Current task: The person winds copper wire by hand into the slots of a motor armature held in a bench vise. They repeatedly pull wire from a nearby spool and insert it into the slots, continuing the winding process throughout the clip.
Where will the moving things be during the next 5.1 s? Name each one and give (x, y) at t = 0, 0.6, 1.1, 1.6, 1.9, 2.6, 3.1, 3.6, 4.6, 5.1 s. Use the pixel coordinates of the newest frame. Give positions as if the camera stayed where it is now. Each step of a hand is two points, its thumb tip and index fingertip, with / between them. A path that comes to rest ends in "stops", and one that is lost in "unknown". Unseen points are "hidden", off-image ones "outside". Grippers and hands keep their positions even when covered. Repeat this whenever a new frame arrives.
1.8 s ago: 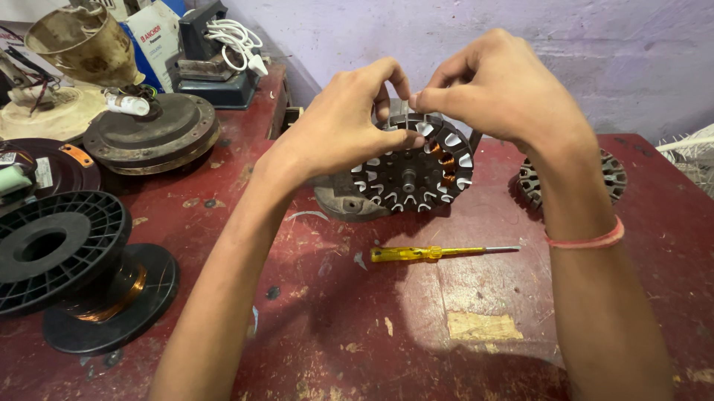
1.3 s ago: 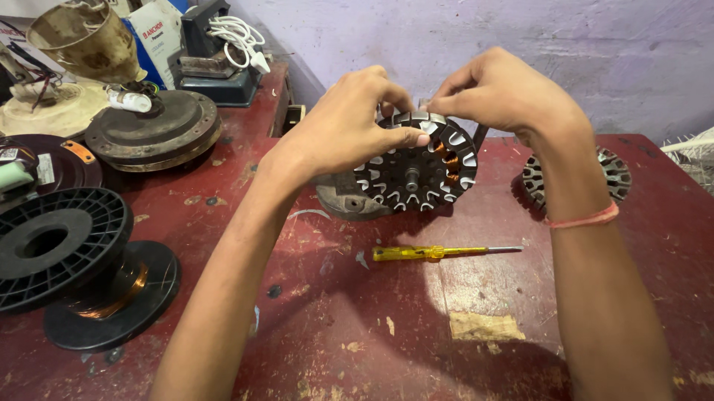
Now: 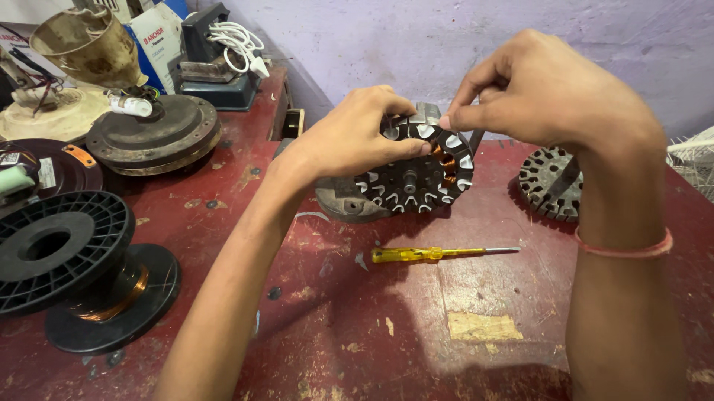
thin copper wire strand: (440, 128) (431, 156) (432, 167) (427, 168) (417, 172) (423, 133) (407, 115) (409, 116) (433, 110) (449, 106)
left hand: (424, 151)/(409, 118) (424, 151)/(406, 120) (427, 155)/(414, 115) (427, 183)/(407, 132) (436, 193)/(408, 128) (427, 128)/(429, 127) (416, 136)/(422, 120) (412, 142)/(423, 121) (428, 142)/(403, 127) (431, 141)/(422, 123)
right hand: (461, 120)/(462, 111) (449, 156)/(456, 149) (443, 167)/(442, 162) (444, 160)/(446, 152) (438, 159)/(432, 159) (420, 113)/(416, 108) (421, 107)/(415, 103) (422, 103)/(422, 103) (457, 111)/(446, 105) (466, 99)/(462, 94)

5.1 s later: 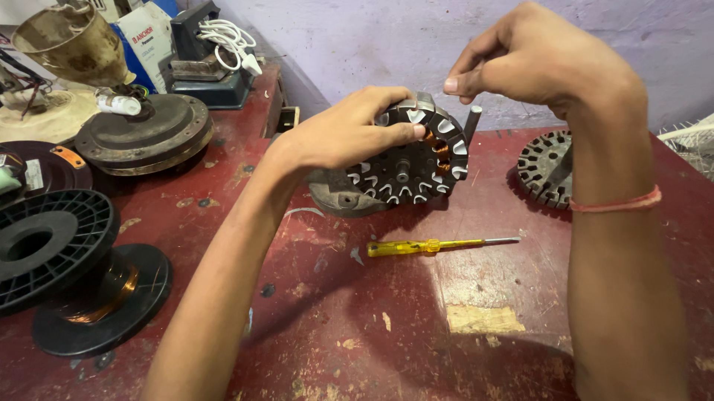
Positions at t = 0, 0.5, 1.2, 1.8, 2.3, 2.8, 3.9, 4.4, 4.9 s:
thin copper wire strand: (442, 95) (430, 130) (415, 157) (393, 148) (404, 91) (400, 114) (426, 104) (433, 123) (418, 166)
left hand: (424, 131)/(414, 113) (420, 131)/(398, 113) (412, 133)/(416, 103) (418, 147)/(406, 111) (418, 122)/(417, 89) (404, 132)/(422, 86) (415, 132)/(413, 104) (416, 132)/(422, 104) (419, 162)/(415, 98)
right hand: (459, 87)/(455, 82) (449, 126)/(449, 118) (420, 160)/(420, 152) (400, 151)/(401, 137) (419, 78)/(419, 64) (410, 102)/(411, 85) (448, 96)/(445, 87) (465, 118)/(453, 112) (431, 169)/(428, 164)

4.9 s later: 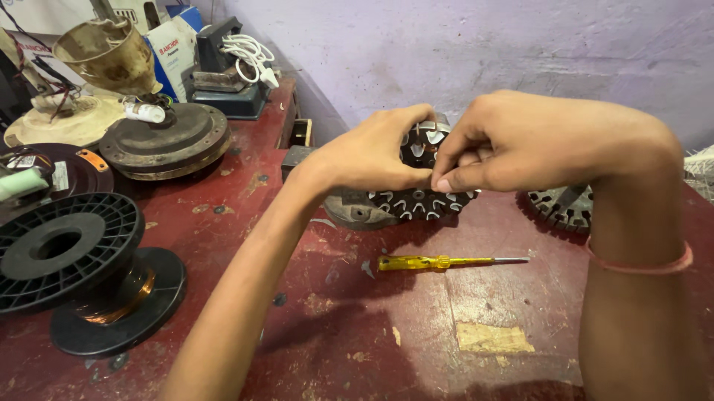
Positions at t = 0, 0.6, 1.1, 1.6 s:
thin copper wire strand: (435, 184) (423, 118) (419, 123) (418, 124)
left hand: (435, 179)/(432, 118) (422, 138)/(432, 126) stops
right hand: (448, 188)/(444, 182) (435, 111)/(431, 104) stops

